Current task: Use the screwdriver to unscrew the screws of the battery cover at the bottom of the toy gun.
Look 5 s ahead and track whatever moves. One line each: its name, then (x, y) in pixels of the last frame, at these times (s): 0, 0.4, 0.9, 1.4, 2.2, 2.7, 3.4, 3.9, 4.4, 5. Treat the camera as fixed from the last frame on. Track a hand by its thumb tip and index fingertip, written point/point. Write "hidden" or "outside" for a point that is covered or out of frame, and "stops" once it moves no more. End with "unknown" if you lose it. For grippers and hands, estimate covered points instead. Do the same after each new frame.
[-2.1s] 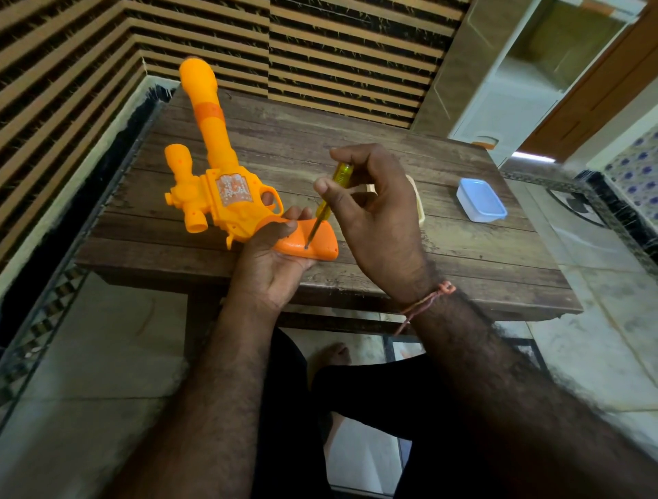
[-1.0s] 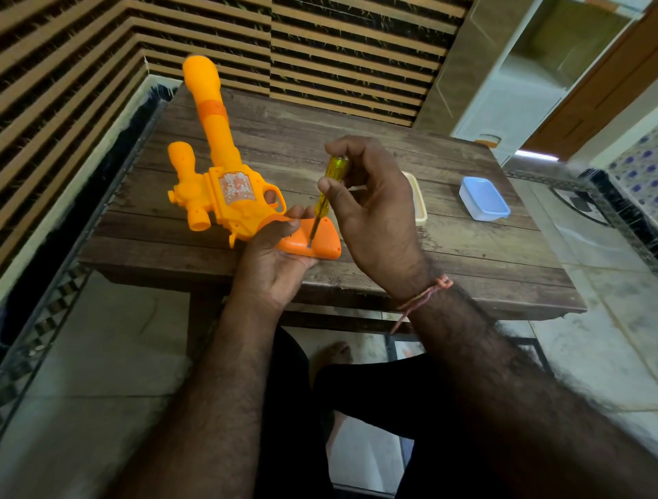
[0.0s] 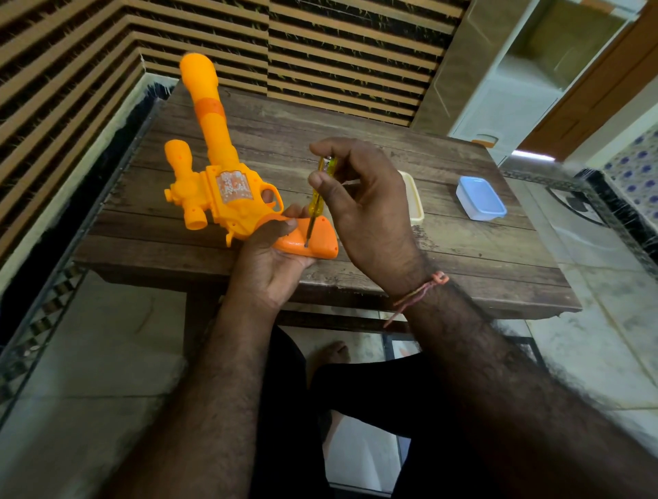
orange toy gun: (232, 188) (232, 188) (233, 188) (233, 187) (229, 185) (229, 186) (228, 183) (284, 138) hidden hidden
yellow screwdriver: (318, 198) (318, 197) (318, 197) (316, 196) (350, 184) (383, 223) (364, 230) (367, 245) stops
left hand: (302, 224)/(303, 206) (300, 225)/(300, 209) (305, 222)/(301, 207) (303, 223)/(303, 208) (301, 221)/(296, 212) (301, 219)/(283, 187) (303, 217)/(299, 199) (331, 193)/(312, 196) unknown
right hand: (319, 173)/(320, 146) (314, 175)/(324, 151) (320, 174)/(322, 150) (317, 175)/(322, 149) (373, 167)/(369, 137) (391, 233)/(407, 224) (371, 247)/(376, 237) (312, 248)/(300, 218) unknown

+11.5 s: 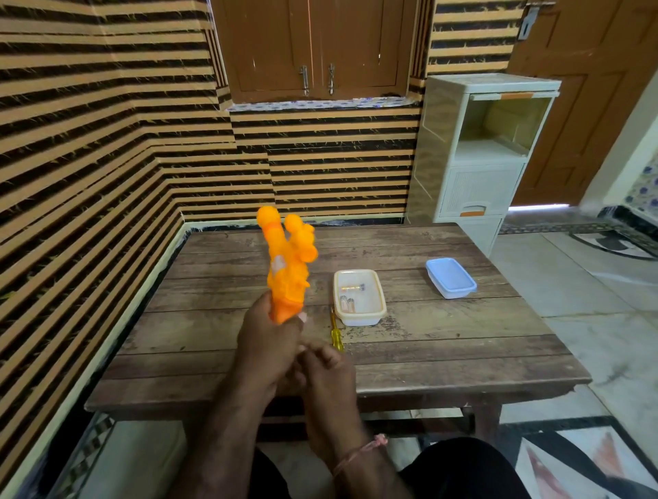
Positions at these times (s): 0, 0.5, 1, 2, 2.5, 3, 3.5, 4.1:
orange toy gun: hidden (206, 314) (209, 304) (207, 304) (212, 303) (217, 301) stops
yellow screwdriver: (335, 331) (335, 333) (299, 325) (284, 327) (268, 320) (270, 333) (272, 325) (272, 332)
orange battery cover: hidden (247, 373) (252, 360) (250, 358) (256, 359) stops

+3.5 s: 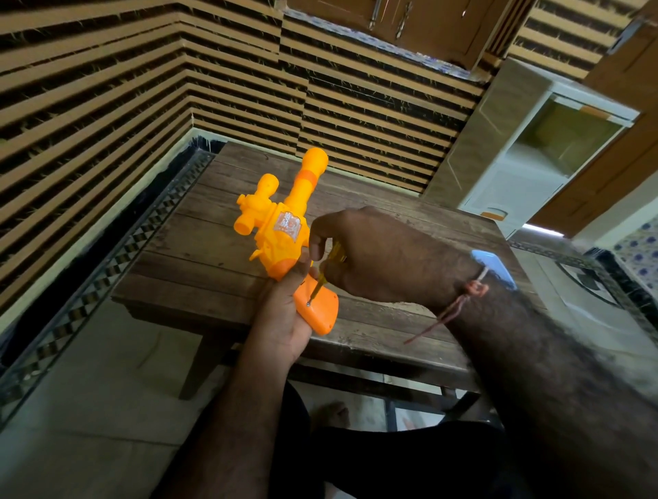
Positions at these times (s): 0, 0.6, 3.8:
yellow screwdriver: (326, 270) (323, 277) (347, 252)
right hand: (315, 260)/(313, 254) (303, 254)/(312, 248) (354, 252)/(348, 245)

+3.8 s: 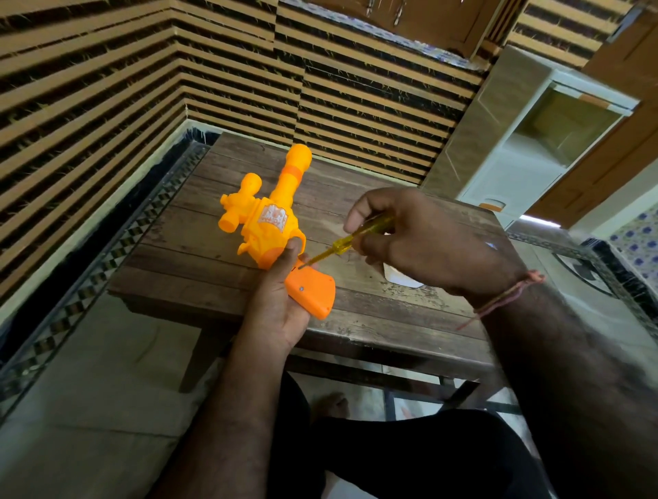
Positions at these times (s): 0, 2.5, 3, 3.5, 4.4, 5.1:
orange toy gun: (271, 218) (388, 215) (386, 216) (370, 208) (298, 203) (297, 210)
yellow screwdriver: (347, 242) (387, 298) stops
orange battery cover: (309, 287) hidden hidden hidden (321, 268) (320, 272)
left hand: (303, 248)/(303, 238) (402, 263)/(356, 221) (398, 267)/(356, 226) (384, 241)/(366, 250) (275, 238)/(308, 230) (273, 247)/(305, 237)

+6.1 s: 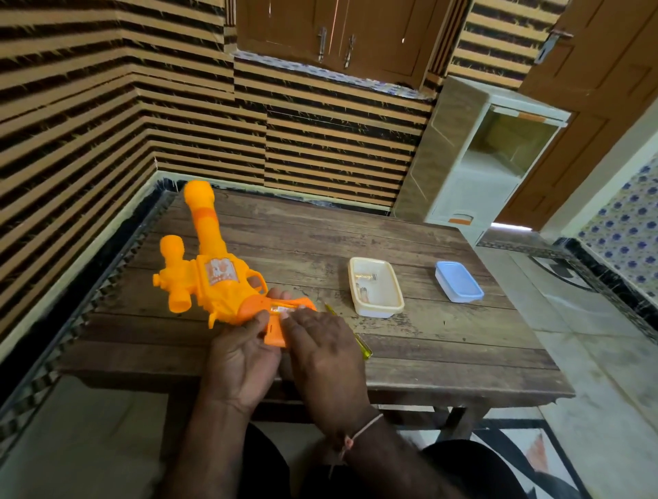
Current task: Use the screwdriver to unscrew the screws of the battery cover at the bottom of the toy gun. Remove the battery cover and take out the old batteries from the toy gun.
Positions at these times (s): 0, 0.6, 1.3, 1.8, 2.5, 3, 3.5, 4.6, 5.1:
orange toy gun: (220, 273) (168, 275) (182, 270) (199, 270) (218, 273) (240, 271) (238, 271) (262, 271) (278, 270)
yellow screwdriver: (361, 346) hidden hidden (338, 321) (328, 301) (300, 332) (294, 330) (309, 307) (301, 272)
orange battery cover: (276, 329) (300, 306) (278, 264) (278, 264) (278, 264) (278, 264) (278, 264) hidden hidden
left hand: (271, 318)/(265, 280) (222, 310)/(212, 276) (230, 311)/(226, 271) (236, 308)/(238, 282) (239, 286)/(256, 286) (237, 287)/(279, 291) (238, 288)/(278, 292) (273, 287)/(297, 291) (282, 289)/(306, 302)
right hand: (291, 337)/(285, 319) (302, 302)/(314, 300) (290, 276)/(297, 262) (348, 338)/(349, 322) (300, 323)/(307, 289) (292, 322)/(278, 321) (289, 321)/(272, 317) (291, 304)/(287, 320) (287, 267)/(289, 296)

